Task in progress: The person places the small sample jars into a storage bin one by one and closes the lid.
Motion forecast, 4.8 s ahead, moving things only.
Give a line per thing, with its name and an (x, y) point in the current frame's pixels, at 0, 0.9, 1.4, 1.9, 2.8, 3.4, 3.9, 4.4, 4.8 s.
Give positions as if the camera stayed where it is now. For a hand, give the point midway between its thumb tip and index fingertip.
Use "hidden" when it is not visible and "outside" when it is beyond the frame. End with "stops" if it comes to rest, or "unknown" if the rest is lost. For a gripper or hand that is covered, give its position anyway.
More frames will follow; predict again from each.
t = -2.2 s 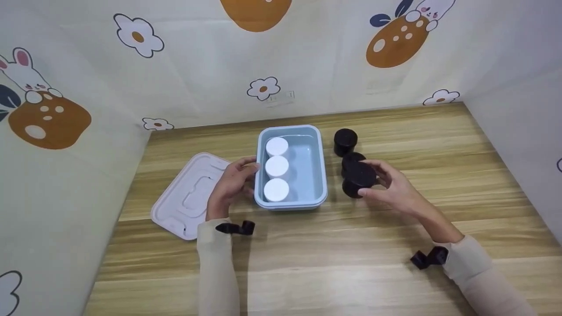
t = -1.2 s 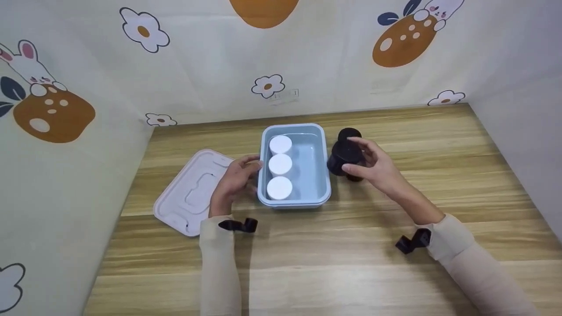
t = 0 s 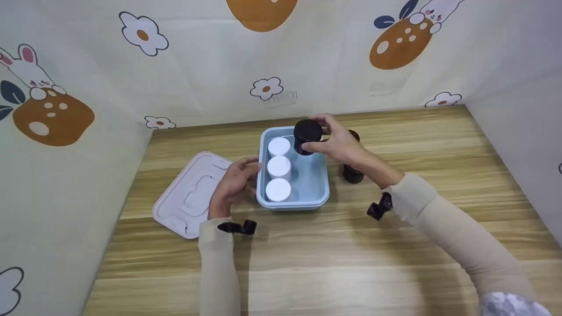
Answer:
small black jar: (306, 136) (302, 138) (302, 139) (301, 142) (301, 149) stops
right hand: (303, 136) (298, 139) (297, 141) (297, 143) (298, 151) (300, 148) (301, 148) (307, 147) (320, 148)

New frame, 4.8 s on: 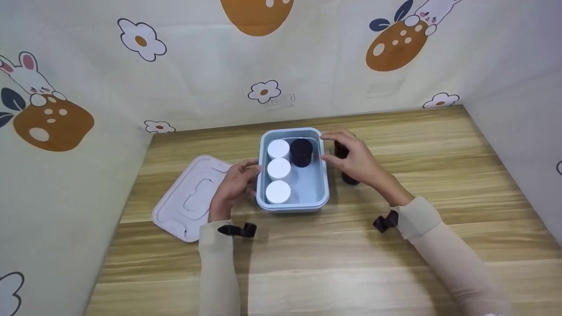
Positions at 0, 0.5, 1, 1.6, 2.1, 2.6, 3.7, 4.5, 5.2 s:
small black jar: (350, 177) (350, 177) (350, 177) (354, 170) (355, 169) (355, 169) (350, 163) (341, 162) (321, 155)
right hand: (318, 150) (339, 153) (344, 154) (347, 161) (347, 167) (346, 170) (343, 162) (335, 160) (315, 155)

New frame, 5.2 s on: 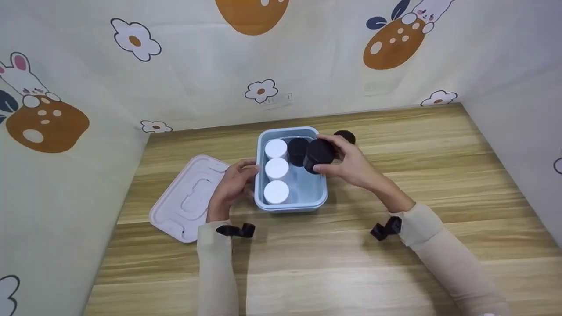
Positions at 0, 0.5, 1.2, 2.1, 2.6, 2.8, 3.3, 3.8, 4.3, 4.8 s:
small black jar: (318, 155) (306, 154) (303, 159) (302, 166) (302, 169) stops
right hand: (313, 155) (301, 156) (295, 161) (297, 170) (299, 169) (299, 170) (300, 157) (317, 145) (335, 141) (336, 141)

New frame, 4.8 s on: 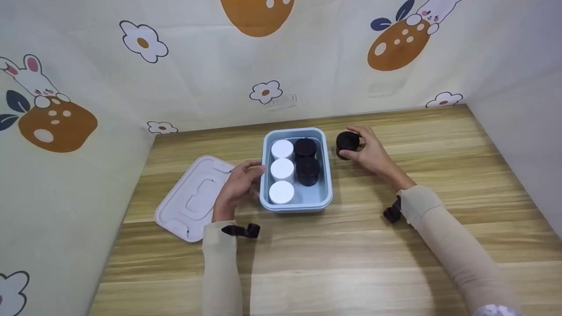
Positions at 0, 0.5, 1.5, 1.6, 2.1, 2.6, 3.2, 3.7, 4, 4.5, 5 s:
small black jar: (347, 145) (346, 145) (346, 146) (346, 145) (344, 141) (341, 136) (328, 142) (316, 153) (310, 166) (310, 174) (309, 184)
right hand: (340, 142) (341, 143) (341, 144) (341, 144) (338, 140) (335, 135) (322, 146) (311, 154) (304, 168) (303, 177) (303, 187)

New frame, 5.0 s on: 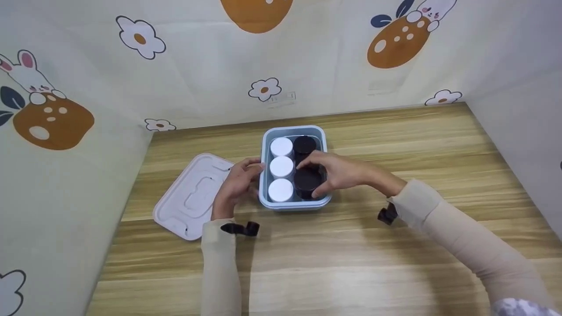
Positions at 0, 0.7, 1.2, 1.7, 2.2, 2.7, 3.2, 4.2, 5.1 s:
left hand: (261, 165) (262, 166) (262, 166) (262, 166) (262, 166) (243, 170) (206, 180) (166, 183) (169, 196)
right hand: (302, 185) (303, 188) (303, 189) (304, 188) (300, 181) (286, 176) (253, 199) (237, 204) (232, 203)

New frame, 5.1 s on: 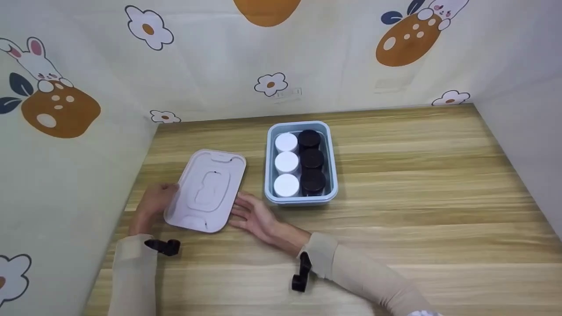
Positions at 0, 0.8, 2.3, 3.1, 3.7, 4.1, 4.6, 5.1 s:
white plastic bin lid: (205, 190) (213, 182) (248, 176) (271, 149) (295, 145) (302, 151) (302, 160) (301, 161)
left hand: (173, 188) (177, 180) (248, 178) (241, 161) (259, 160) (266, 160) (266, 166) (266, 166)
right hand: (235, 196) (232, 202) (240, 161) (286, 147) (323, 134) (327, 144) (325, 151) (325, 154)

